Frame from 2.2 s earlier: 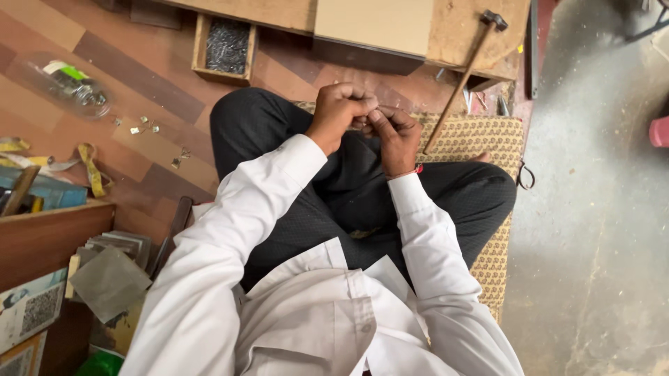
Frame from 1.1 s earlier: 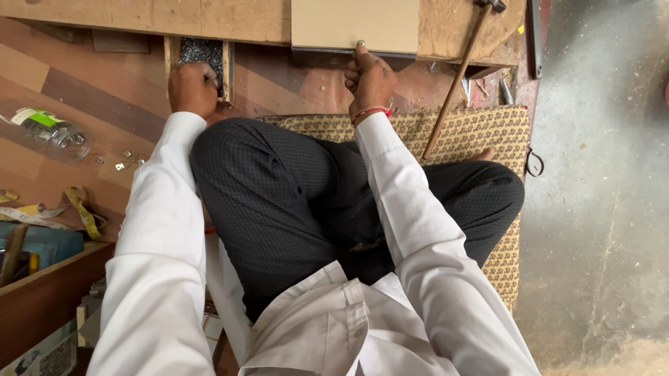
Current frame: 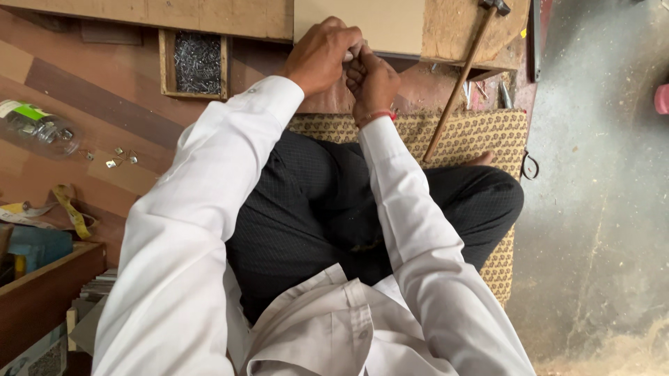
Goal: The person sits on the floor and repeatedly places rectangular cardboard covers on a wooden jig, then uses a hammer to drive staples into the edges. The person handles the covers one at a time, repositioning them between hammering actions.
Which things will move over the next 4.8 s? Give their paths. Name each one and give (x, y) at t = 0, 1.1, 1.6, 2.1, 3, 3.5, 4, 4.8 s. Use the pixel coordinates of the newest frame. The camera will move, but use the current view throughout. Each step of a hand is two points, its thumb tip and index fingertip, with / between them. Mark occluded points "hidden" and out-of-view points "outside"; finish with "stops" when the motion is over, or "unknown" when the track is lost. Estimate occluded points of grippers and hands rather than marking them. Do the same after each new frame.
wooden-handled hammer: (461, 77) (461, 77) (461, 77) (461, 77) (461, 77) (461, 77) (464, 75) (402, 97)
left hand: (344, 52)/(349, 53) (360, 29)/(359, 31) (353, 36)/(357, 38) (359, 35)/(358, 39) (360, 34)/(362, 37) (362, 35)/(361, 36) (360, 35)/(361, 36) (355, 33)/(362, 33)
right hand: (367, 42)/(360, 51) (366, 40)/(360, 49) (366, 40)/(359, 53) (366, 41)/(360, 53) (365, 44)/(362, 55) (365, 43)/(359, 52) (438, 78)/(456, 74) (401, 154)/(409, 127)

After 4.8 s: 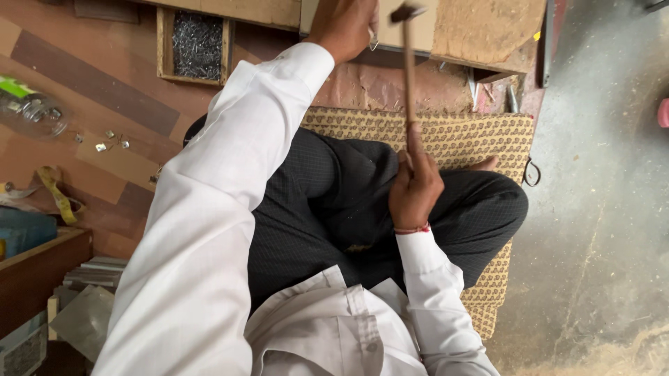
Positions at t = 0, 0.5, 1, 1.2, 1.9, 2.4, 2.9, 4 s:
wooden-handled hammer: (410, 94) (398, 100) (430, 117) (427, 114) (437, 112) (399, 99) (394, 105) (430, 121)
right hand: (405, 154)/(415, 125) (402, 151)/(412, 125) (417, 136)/(430, 114) (412, 136)/(424, 113) (411, 139)/(430, 116) (394, 148)/(408, 124) (403, 151)/(411, 125) (416, 143)/(427, 120)

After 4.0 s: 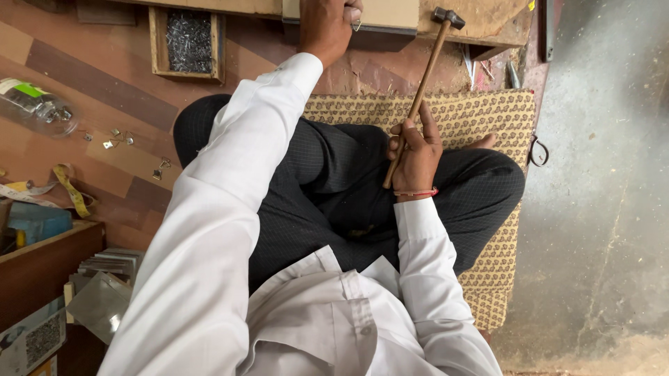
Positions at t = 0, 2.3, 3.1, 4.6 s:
wooden-handled hammer: (419, 96) (383, 81) (420, 90) (387, 84)
tan rectangular cardboard cover: (368, 9) (368, 9) outside outside
small metal hanger clip: (356, 24) (356, 24) (357, 12) (339, 30)
left hand: (350, 8)/(352, 11) (347, 8)/(356, 3) (327, 3)/outside outside
right hand: (409, 122)/(421, 99) (392, 130)/(401, 104) (408, 115)/(422, 93) (388, 132)/(398, 104)

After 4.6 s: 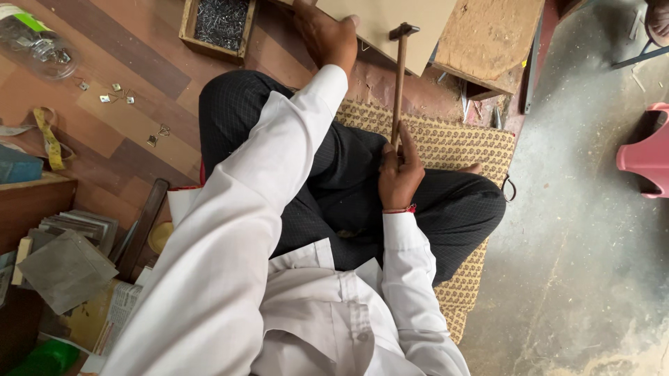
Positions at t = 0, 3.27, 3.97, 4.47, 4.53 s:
wooden-handled hammer: (397, 102) (393, 89) (431, 102) (425, 108) (425, 108)
tan rectangular cardboard cover: (389, 16) hidden outside outside outside
small metal hanger clip: (365, 45) hidden hidden (343, 53) (345, 53)
right hand: (390, 145)/(404, 122) (403, 137)/(408, 109) (412, 117)/(421, 106) (458, 126)/(480, 115) (478, 138)/(496, 127)

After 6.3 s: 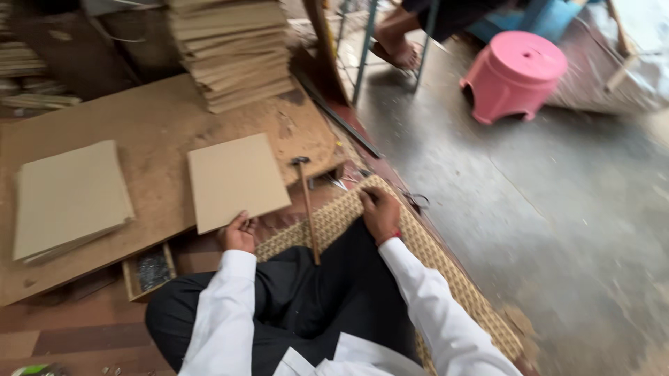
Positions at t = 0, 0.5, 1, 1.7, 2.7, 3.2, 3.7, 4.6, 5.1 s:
wooden-handled hammer: (308, 209) (308, 209) (308, 209) (308, 209) (307, 209) (308, 186) (313, 187) (315, 177) (315, 177)
tan rectangular cardboard cover: (238, 182) (311, 200) (309, 204) hidden hidden hidden hidden hidden hidden
tan rectangular cardboard cover: (71, 198) (71, 198) (71, 198) (71, 198) hidden hidden (74, 221) (196, 125) (257, 170)
left hand: (245, 207)/(239, 200) (275, 233)/(284, 223) (231, 226)/(263, 206) (225, 203)/(234, 201) (153, 217)/(155, 215) (142, 210)/(138, 212) (109, 216)/(101, 226) (188, 184)/(182, 177) (187, 193)/(207, 179)
right hand: (361, 193)/(363, 189) (350, 195)/(352, 179) (358, 189)/(346, 184) outside (307, 241)/(311, 204) (312, 203)/(314, 182) (315, 197)/(314, 182) (325, 166)/(327, 163) (319, 177)/(315, 177)

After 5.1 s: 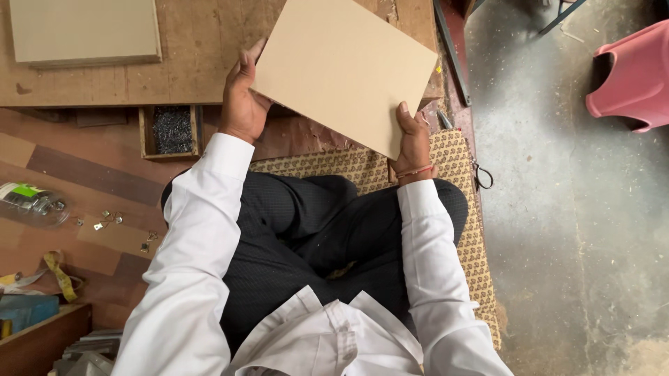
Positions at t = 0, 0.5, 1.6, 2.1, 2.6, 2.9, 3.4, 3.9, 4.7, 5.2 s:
tan rectangular cardboard cover: (345, 68) (375, 38) (300, 68) (302, 73) (296, 65) (292, 52) (285, 59) stops
left hand: (242, 57)/(270, 44) (257, 52)/(259, 41) (270, 100)/(262, 78) (262, 98)/(258, 72) (276, 94)/(256, 66) (277, 92)/(256, 65) (287, 128)/(266, 105) (89, 216)/(89, 209) (177, 128)/(173, 124) (292, 118)/(291, 121)
right hand: (403, 105)/(396, 99) (392, 87)/(402, 68) (344, 92)/(348, 78) (338, 93)/(345, 71) (333, 87)/(345, 67) (335, 95)/(347, 68) (314, 166)/(310, 156) (312, 176)/(309, 166) (312, 174)/(319, 172) (285, 184)/(298, 193)

